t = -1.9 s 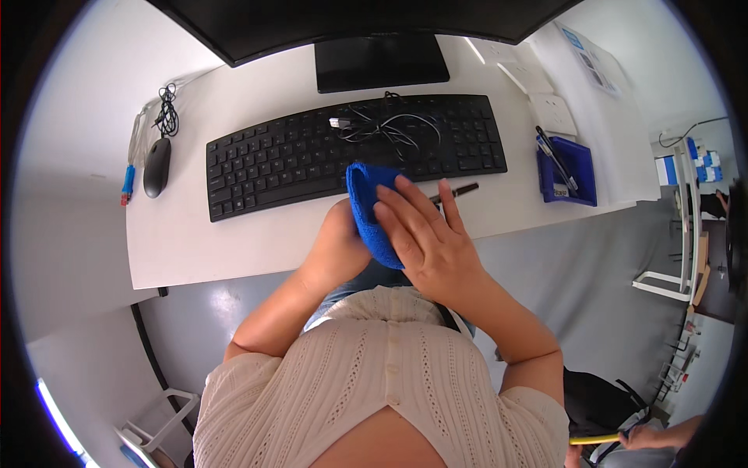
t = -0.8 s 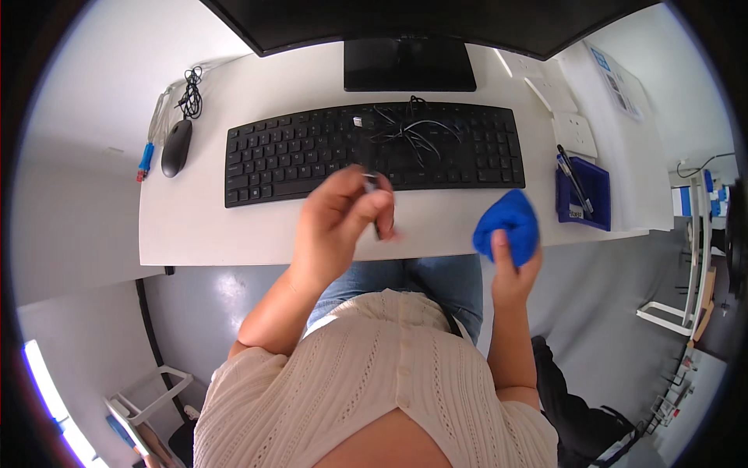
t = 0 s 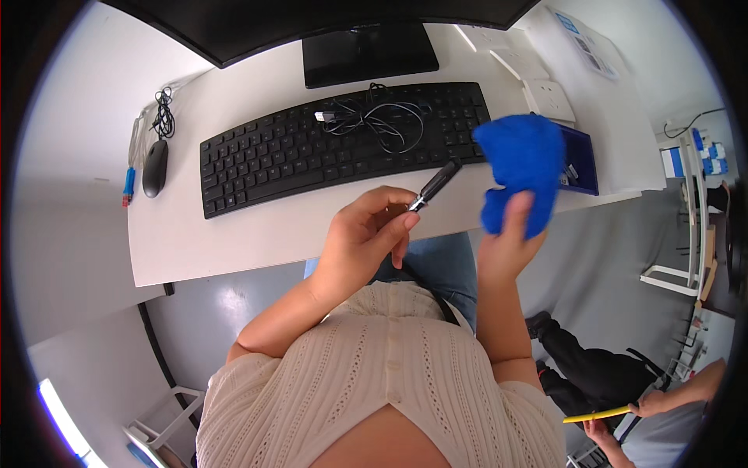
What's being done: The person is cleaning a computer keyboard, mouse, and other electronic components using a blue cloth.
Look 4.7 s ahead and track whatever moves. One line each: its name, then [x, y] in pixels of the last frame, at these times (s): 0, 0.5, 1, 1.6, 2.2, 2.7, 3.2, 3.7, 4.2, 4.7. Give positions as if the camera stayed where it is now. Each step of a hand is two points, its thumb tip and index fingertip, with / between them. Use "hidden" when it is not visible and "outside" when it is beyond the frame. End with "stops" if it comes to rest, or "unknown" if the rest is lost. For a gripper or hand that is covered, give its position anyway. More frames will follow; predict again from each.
blue microfiber cloth: [520, 166] [451, 178] [445, 193] [615, 282] [601, 271] [601, 277] [524, 193] [434, 185] [362, 211] [421, 223]
black pen: [423, 199] [431, 220] [431, 236] [565, 167] [555, 156] stops
pair of blue and black pens: [553, 146] [553, 146] [553, 146] [553, 146] [560, 154] [553, 138] [523, 155] [457, 173] [447, 192] [387, 247]
left hand: [409, 218]/[417, 209] [416, 239]/[425, 228] [423, 234]/[435, 242] [526, 162]/[546, 161] [535, 142]/[545, 128] [532, 131]/[525, 118] [486, 201]/[494, 204] [415, 224]/[414, 225] [378, 250]/[383, 248] [373, 268]/[371, 267]
right hand: [519, 191]/[505, 164] [461, 166]/[455, 164] [459, 186]/[453, 167] [639, 298]/[630, 271] [624, 278]/[609, 258] [622, 284]/[608, 261] [547, 223]/[523, 184] [451, 189]/[446, 164] [383, 257]/[379, 214] [444, 221]/[444, 219]

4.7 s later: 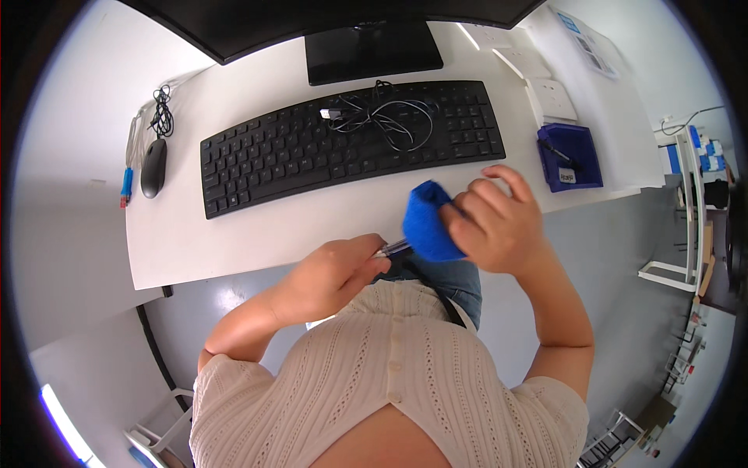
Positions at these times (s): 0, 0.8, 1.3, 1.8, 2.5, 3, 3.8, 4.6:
blue microfiber cloth: [429, 222] [413, 192] [550, 155] [391, 170] [461, 141] [464, 153] [499, 265] [444, 210]
pair of blue and black pens: [395, 247] [444, 177] [420, 181] [380, 204] [359, 182] [360, 172] [459, 230] [358, 191]
left hand: [380, 268]/[378, 266] [403, 231]/[404, 226] [384, 222]/[394, 242] [374, 224]/[368, 217] [368, 191]/[375, 183] [380, 201]/[387, 193] [458, 278]/[463, 243] [421, 208]/[404, 196]
right hand: [451, 220]/[452, 218] [436, 185]/[418, 178] [516, 189]/[543, 165] [420, 220]/[425, 191] [469, 180]/[482, 156] [494, 177]/[510, 151] [516, 265]/[533, 267] [473, 210]/[465, 205]

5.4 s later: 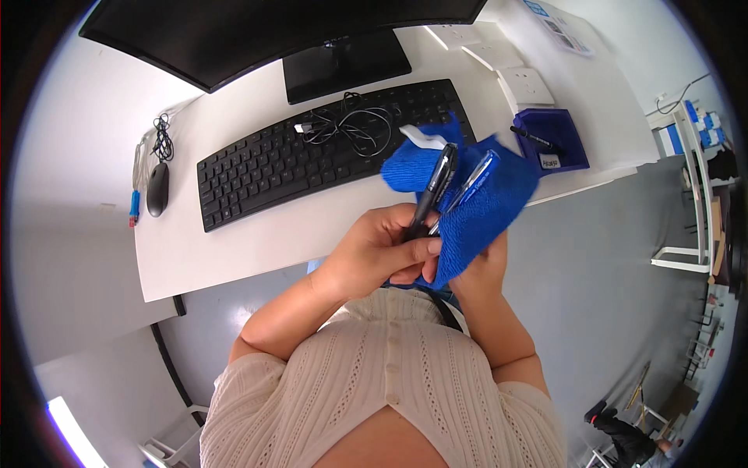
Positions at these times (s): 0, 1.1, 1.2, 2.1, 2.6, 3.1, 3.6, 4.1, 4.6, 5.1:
blue microfiber cloth: [473, 197] [460, 179] [462, 180] [485, 171] [448, 174] [422, 173] [513, 183] [544, 251] [551, 242] [474, 204]
black pen: [535, 138] [535, 138] [535, 138] [535, 138] [535, 138] [535, 138] [535, 138] [535, 138] [519, 143] [451, 218]
pair of blue and black pens: [448, 197] [427, 212] [428, 210] [424, 185] [397, 187] [413, 212] [429, 238] [545, 139] [490, 107] [435, 197]
left hand: [434, 247]/[445, 240] [428, 241]/[430, 219] [429, 244]/[433, 220] [428, 237]/[432, 207] [409, 225]/[417, 205] [403, 230]/[411, 191] [413, 256]/[419, 242] [519, 137]/[525, 124] [509, 144]/[502, 135] [450, 231]/[447, 231]
right hand: [439, 236]/[453, 205] [486, 155]/[461, 141] [497, 154]/[465, 143] [514, 140]/[482, 131] [441, 174]/[426, 167] [404, 191]/[405, 156] [566, 162]/[546, 154] [586, 230]/[579, 205] [567, 223]/[563, 192] [493, 179]/[469, 171]

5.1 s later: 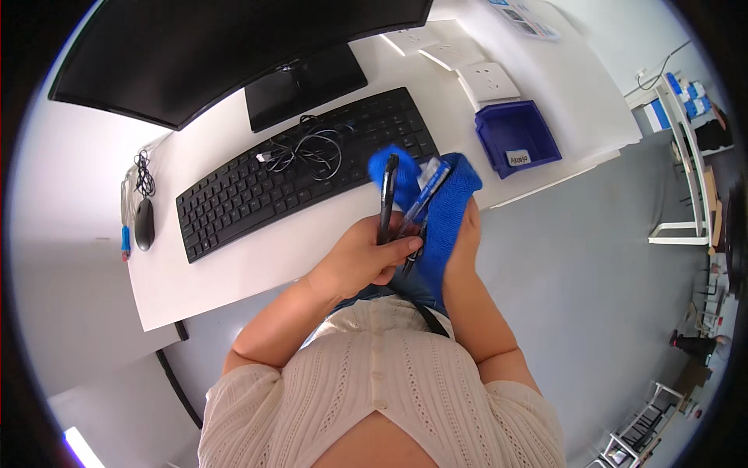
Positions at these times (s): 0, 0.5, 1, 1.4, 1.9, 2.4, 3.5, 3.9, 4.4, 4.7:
blue microfiber cloth: [442, 211] [437, 211] [422, 209] [372, 219] [452, 250] [537, 256] [523, 253] [523, 258] [535, 256] [512, 184]
black pen: [418, 228] [406, 212] [384, 195] [355, 162] [377, 166] [513, 126] [486, 122] stops
pair of blue and black pens: [400, 208] [356, 202] [334, 195] [315, 188] [375, 129] [514, 119] [487, 116] stops
white eraser with label: [518, 157] [518, 157] [518, 157] [518, 157] [518, 157] [518, 157] hidden hidden [537, 134] [478, 186]
left hand: [416, 242]/[415, 242] [397, 235]/[393, 225] [388, 221]/[384, 214] [361, 210]/[357, 197] [376, 157]/[374, 151] [479, 134]/[481, 119] [517, 146]/[530, 146] [516, 147]/[527, 149] [524, 137]/[532, 122] [484, 199]/[477, 165]
right hand: [459, 183]/[435, 178] [454, 174]/[427, 173] [429, 183]/[403, 187] [369, 221]/[365, 203] [480, 239]/[464, 226] [561, 251]/[550, 235] [547, 249]/[534, 237] [545, 254]/[532, 238] [554, 253]/[543, 235] [488, 215]/[484, 186]

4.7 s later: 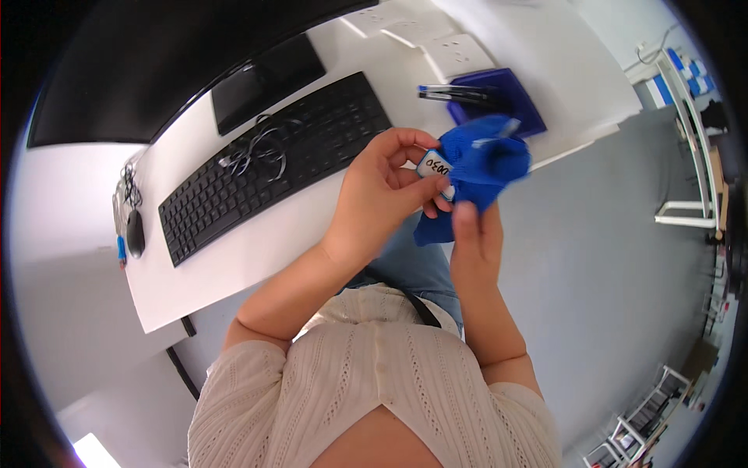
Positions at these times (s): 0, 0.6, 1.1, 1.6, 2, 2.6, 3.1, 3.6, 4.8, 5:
blue microfiber cloth: [482, 166] [343, 203] [384, 205] [389, 206] [356, 242] [367, 229] [385, 211] [367, 218] [406, 241] [403, 253]
white eraser with label: [437, 172] [331, 188] [323, 201] [317, 205] [329, 210] [345, 212] [320, 210] [315, 188] [488, 131] [506, 127]
left hand: [447, 186]/[441, 147] [321, 200]/[321, 185] [311, 203]/[314, 192] [312, 210]/[308, 203] [327, 248]/[329, 240] [352, 236]/[340, 210] [307, 198]/[306, 199] [308, 193]/[296, 193] [512, 132]/[498, 119] [493, 156]/[489, 140]
right hand: [453, 204]/[451, 170] [359, 216]/[352, 197] [412, 187]/[383, 174] [372, 206]/[373, 198] [367, 205]/[346, 204] [365, 195]/[355, 206] [381, 188]/[376, 181] [358, 211]/[359, 200] [397, 251]/[394, 239] [393, 250]/[389, 239]

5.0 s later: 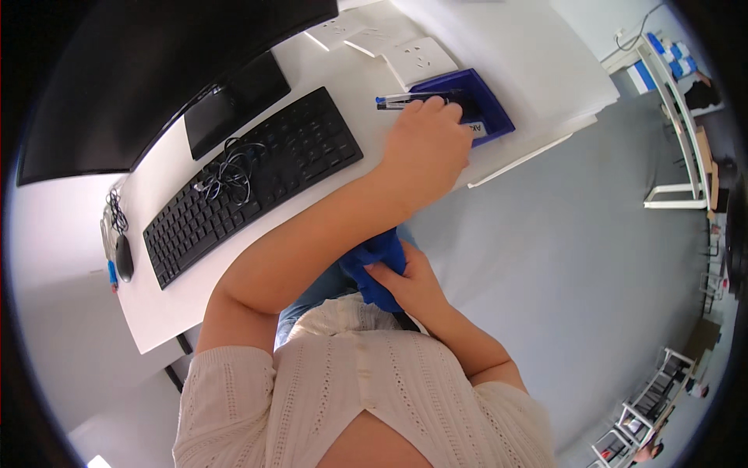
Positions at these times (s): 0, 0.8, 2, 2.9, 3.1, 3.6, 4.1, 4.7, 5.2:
blue microfiber cloth: [376, 264] [412, 253] [341, 255] [469, 169] [392, 134] [385, 139] [383, 139] [383, 147] [383, 153]
black pen: [409, 106] [159, 218] hidden hidden hidden hidden hidden hidden hidden
pair of blue and black pens: [416, 97] [160, 206] [133, 217] [117, 210] stops
white eraser with label: [473, 130] [213, 234] hidden hidden hidden hidden hidden hidden hidden
blue plastic bin: [465, 109] [231, 182] [135, 189] [122, 197] stops
white socket plate: [334, 30] [334, 30] [334, 30] [334, 30] [334, 30] [347, 27] [372, 32] [395, 33] [421, 49]
white socket plate: [378, 39] [378, 39] [378, 39] [378, 39] [378, 39] [378, 39] [378, 39] [403, 40] [429, 58]
left hand: [462, 160]/[456, 145] [218, 274]/[207, 269] [148, 187]/[150, 186] [209, 204]/[202, 180] [353, 108]/[353, 74] [335, 52]/[331, 23] [351, 51]/[356, 22] [367, 61]/[381, 37] [416, 79]/[431, 51]
right hand: [366, 262]/[363, 251] [408, 253]/[408, 235] [337, 265]/[337, 251] [446, 174]/[450, 159] [406, 151]/[414, 119] [397, 170]/[404, 134] [396, 169]/[401, 135] unknown

